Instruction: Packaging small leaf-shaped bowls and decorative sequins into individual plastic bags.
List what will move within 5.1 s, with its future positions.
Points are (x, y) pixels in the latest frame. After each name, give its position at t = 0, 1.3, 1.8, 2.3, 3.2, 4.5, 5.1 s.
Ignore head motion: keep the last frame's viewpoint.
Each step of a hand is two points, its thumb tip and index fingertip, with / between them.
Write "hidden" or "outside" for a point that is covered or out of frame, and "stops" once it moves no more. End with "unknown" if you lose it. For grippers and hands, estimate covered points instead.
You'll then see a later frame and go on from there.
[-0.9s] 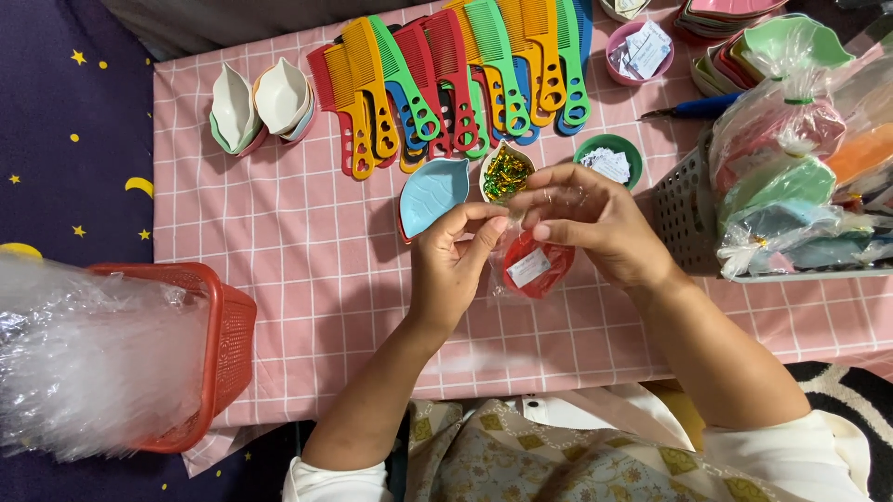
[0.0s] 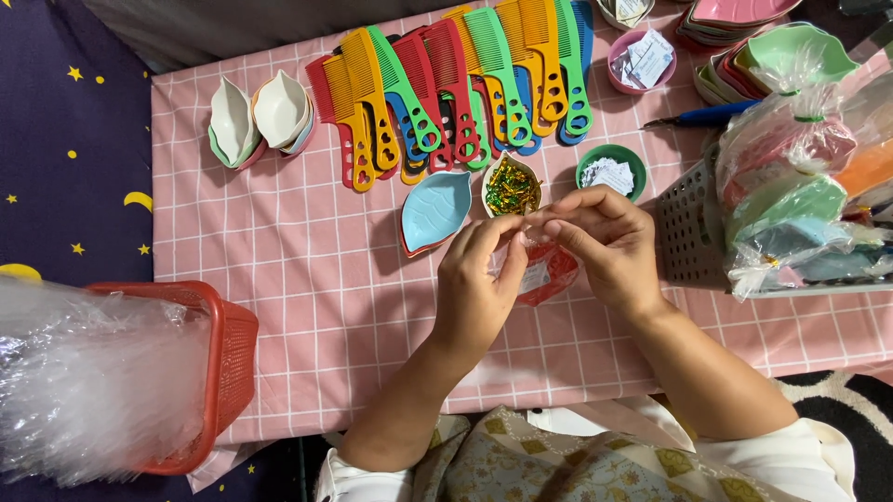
left hand: (522, 235)/(524, 221) (512, 250)/(512, 237) (525, 252)/(520, 240) (514, 241)/(513, 244) (524, 250)/(521, 248) (521, 244)/(521, 254) (538, 257)/(532, 245)
right hand: (545, 223)/(554, 204) (537, 238)/(541, 216) (535, 242)/(539, 218) (530, 245)/(526, 234) (533, 241)/(519, 233) (533, 248)/(525, 245) (543, 243)/(523, 243)

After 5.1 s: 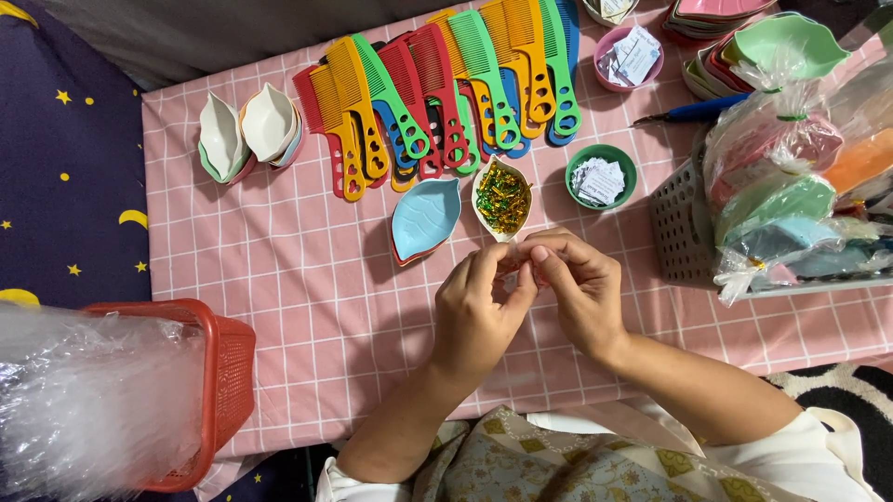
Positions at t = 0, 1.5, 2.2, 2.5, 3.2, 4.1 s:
red leaf bowl in clear labeled bag: (532, 278) (526, 279) (527, 280) (527, 280) (543, 267) (472, 280)
left hand: (527, 264)/(519, 252) (513, 258)/(511, 258) (518, 254)/(516, 259) (509, 254)/(510, 259) (508, 253)/(523, 247) (467, 238)/(485, 241)
right hand: (531, 249)/(511, 250) (534, 254)/(524, 247) (527, 257)/(517, 260) (528, 252)/(527, 248) (518, 257)/(527, 246) (548, 206)/(539, 205)

